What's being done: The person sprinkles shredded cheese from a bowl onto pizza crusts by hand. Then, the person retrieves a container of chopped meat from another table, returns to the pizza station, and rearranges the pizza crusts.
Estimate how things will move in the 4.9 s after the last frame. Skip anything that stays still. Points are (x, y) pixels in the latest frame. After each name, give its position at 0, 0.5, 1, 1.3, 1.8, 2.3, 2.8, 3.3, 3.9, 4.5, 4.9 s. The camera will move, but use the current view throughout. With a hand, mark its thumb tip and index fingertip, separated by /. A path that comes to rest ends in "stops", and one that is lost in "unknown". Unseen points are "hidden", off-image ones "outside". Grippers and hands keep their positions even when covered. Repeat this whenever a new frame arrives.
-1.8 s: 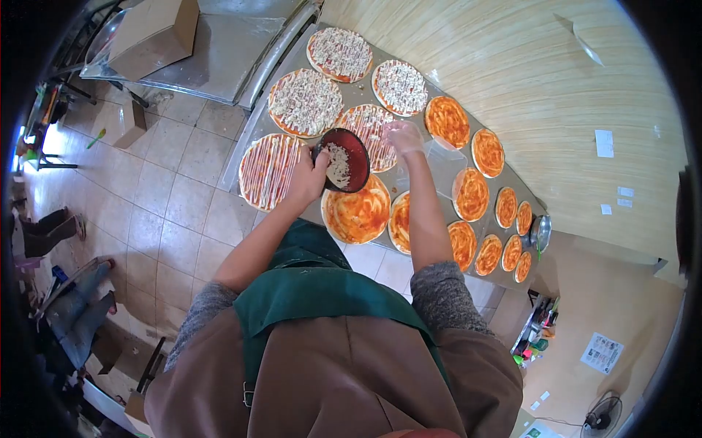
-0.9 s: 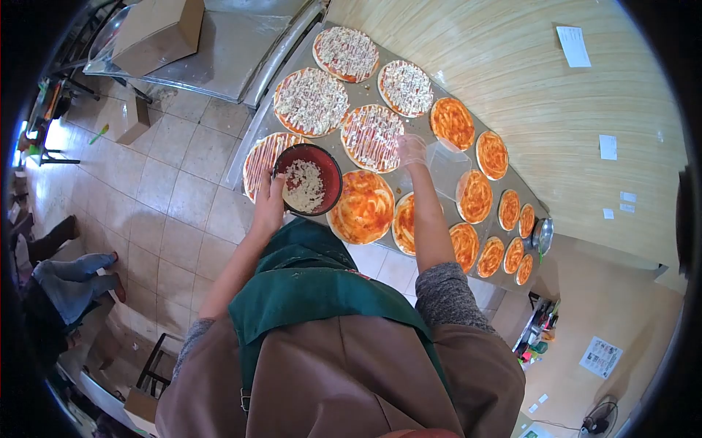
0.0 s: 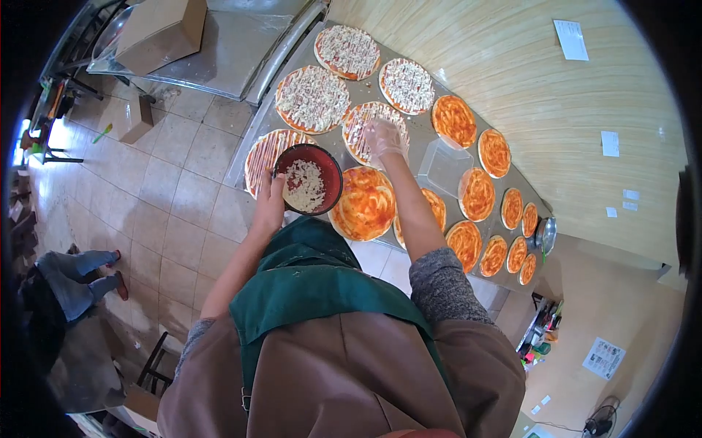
red and black bowl: (307, 180) (309, 175) (326, 171) (336, 175) (345, 178) (329, 173) (322, 176) (322, 178) (329, 182) (325, 183) (319, 182)
left hand: (278, 175)/(270, 171) (282, 171)/(274, 165) (304, 166)/(298, 161) (316, 169)/(309, 165) (328, 170)/(320, 165) (306, 166)/(298, 161) (300, 170)/(293, 166) (302, 171)/(292, 168) (307, 173)/(301, 169) (301, 175)/(297, 171) (295, 176)/(290, 171)
right hand: (371, 130)/(367, 128) (371, 120)/(368, 121) (312, 188)/(307, 173) (324, 195)/(317, 187) (340, 186)/(339, 182) (369, 141)/(372, 136) (367, 126)/(367, 125) (384, 139)/(385, 141) (408, 147)/(409, 150) (401, 138)/(404, 141) (391, 155)/(391, 157)

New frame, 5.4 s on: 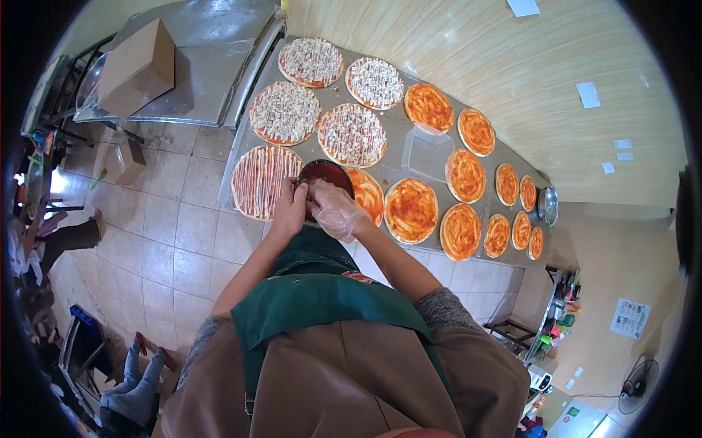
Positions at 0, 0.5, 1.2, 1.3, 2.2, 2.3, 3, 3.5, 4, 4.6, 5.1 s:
red and black bowl: (326, 188) (341, 188) (335, 180) (334, 178) (336, 172) (332, 171) (291, 168) (276, 176) (271, 190) (264, 203) (232, 235)
left hand: (304, 185)/(298, 181) (322, 182)/(315, 178) (316, 170)/(309, 168) (315, 168)/(309, 167) (318, 165)/(310, 162) (313, 164)/(306, 164) (266, 168)/(263, 166) (253, 177)/(249, 173) (249, 190)/(246, 185) (239, 207)/(239, 203) (209, 243)/(212, 240)
right hand: (310, 202)/(307, 184) (326, 197)/(327, 189) (347, 172)/(346, 169) (346, 173)/(345, 171) (360, 156)/(353, 151) (373, 143)/(369, 143) (377, 116)/(377, 120) (292, 139)/(297, 145) (260, 205)/(258, 205) (260, 203)/(266, 203) (276, 156)/(279, 156)

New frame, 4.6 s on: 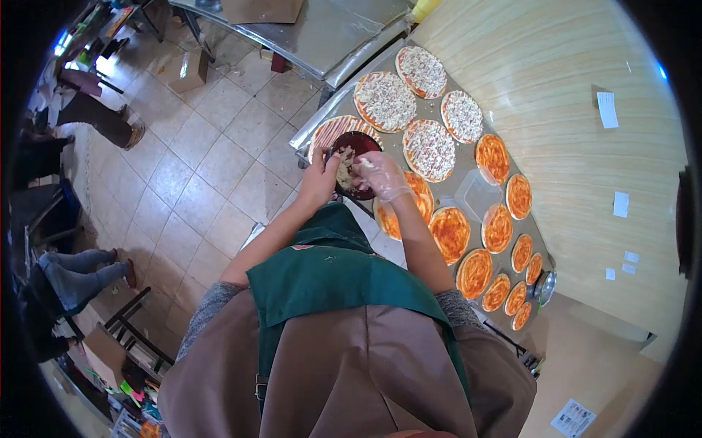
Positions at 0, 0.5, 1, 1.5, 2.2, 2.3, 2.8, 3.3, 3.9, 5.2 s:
red and black bowl: (355, 164) (301, 179) (287, 191) (302, 195) (300, 195) (299, 195) (300, 192) (309, 195) (308, 202) (316, 183)
left hand: (334, 155)/(327, 153) (276, 175)/(274, 175) (267, 186)/(261, 190) (282, 188)/(278, 192) unknown
right hand: (354, 163)/(354, 166) (370, 133)/(372, 135) (348, 148)/(351, 146) (363, 130)/(370, 129) (348, 127)/(351, 126) (347, 124)/(348, 123) (321, 135)/(322, 133) (321, 157)/(321, 154) (350, 175)/(346, 172) (364, 145)/(362, 141)

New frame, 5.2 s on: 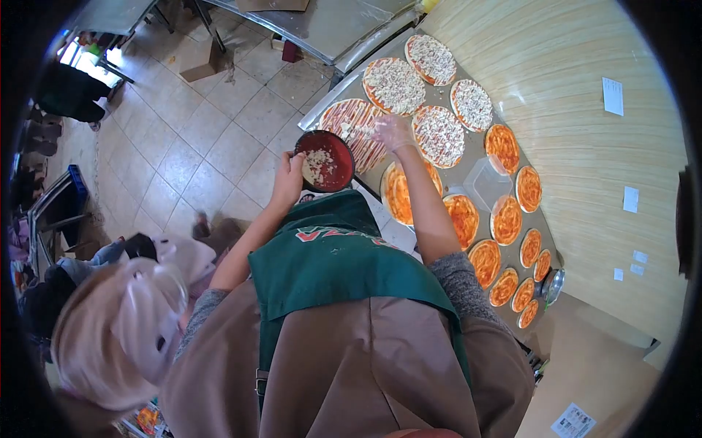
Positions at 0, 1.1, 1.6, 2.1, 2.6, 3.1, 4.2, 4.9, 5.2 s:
red and black bowl: (324, 161) (330, 190) (328, 190) (317, 187) (296, 182) (292, 181) (299, 170) (317, 145) (301, 149)
left hand: (299, 153)/(299, 155) (309, 176)/(307, 182) (309, 178)/(308, 183) (294, 177)/(296, 183) (271, 177)/(276, 182) (267, 179)/(271, 182) (271, 169)/(277, 168) (290, 142)/(291, 142) (273, 147)/(276, 148)
right hand: (373, 127)/(371, 123) (367, 160)/(369, 158) (381, 153)/(384, 153) (388, 140)/(388, 142) (366, 108)/(368, 108) (331, 126)/(333, 124) (306, 149)/(304, 142) (333, 124)/(332, 124) (355, 109)/(359, 107)

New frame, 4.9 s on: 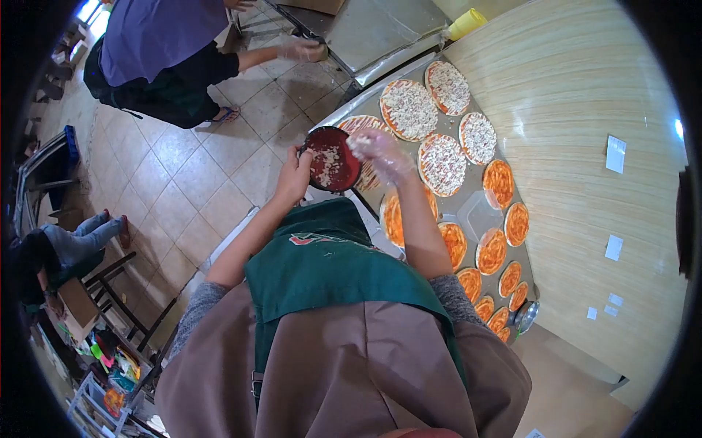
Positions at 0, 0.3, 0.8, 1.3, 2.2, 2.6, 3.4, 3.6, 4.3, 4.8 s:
red and black bowl: (331, 159) (314, 160) (296, 160) (299, 163) (304, 163) (306, 164) (328, 167) (336, 165) (333, 163) (305, 153)
left hand: (306, 151)/(304, 150) (288, 153)/(289, 154) (269, 155)/(272, 156) (272, 157)/(273, 158) (278, 156)/(278, 155) (280, 156)/(281, 155) (303, 156)/(302, 152) (316, 153)/(315, 145) (312, 153)/(307, 147) (277, 147)/(277, 143)
right hand: (354, 142)/(352, 142) (370, 127)/(374, 125) (352, 125)/(353, 125) (355, 155)/(356, 154) (377, 159)/(375, 158) (369, 161)/(369, 162) (368, 144)/(367, 144) (342, 177)/(342, 169) (392, 153)/(390, 157) (396, 165)/(399, 164)

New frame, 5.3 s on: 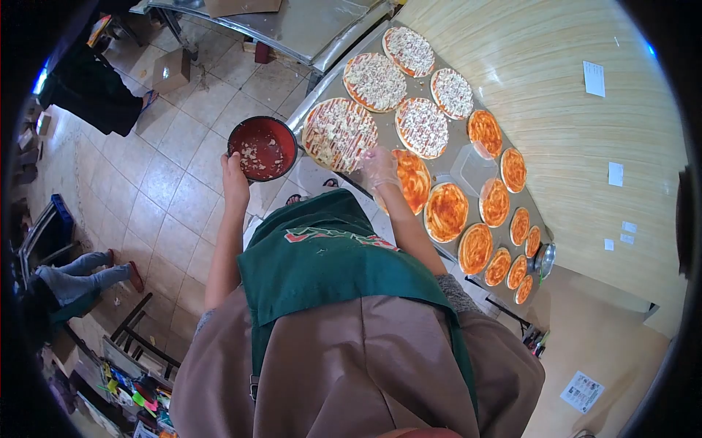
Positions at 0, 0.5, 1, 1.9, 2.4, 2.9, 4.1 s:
red and black bowl: (262, 149) (253, 150) (247, 153) (298, 152) (309, 152) (290, 144) (271, 145)
left hand: (233, 153)/(236, 150) (225, 156)/(229, 155) (219, 161)/(223, 159) (271, 147)/(271, 139) (292, 143)/(283, 137) (266, 137)/(262, 138) (243, 144)/(242, 143)
right hand: (368, 157)/(366, 157) (341, 155)/(339, 152) (319, 133)/(319, 133) (292, 165)/(293, 157) (292, 173)/(289, 171) (348, 142)/(346, 141) (367, 111)/(368, 112)

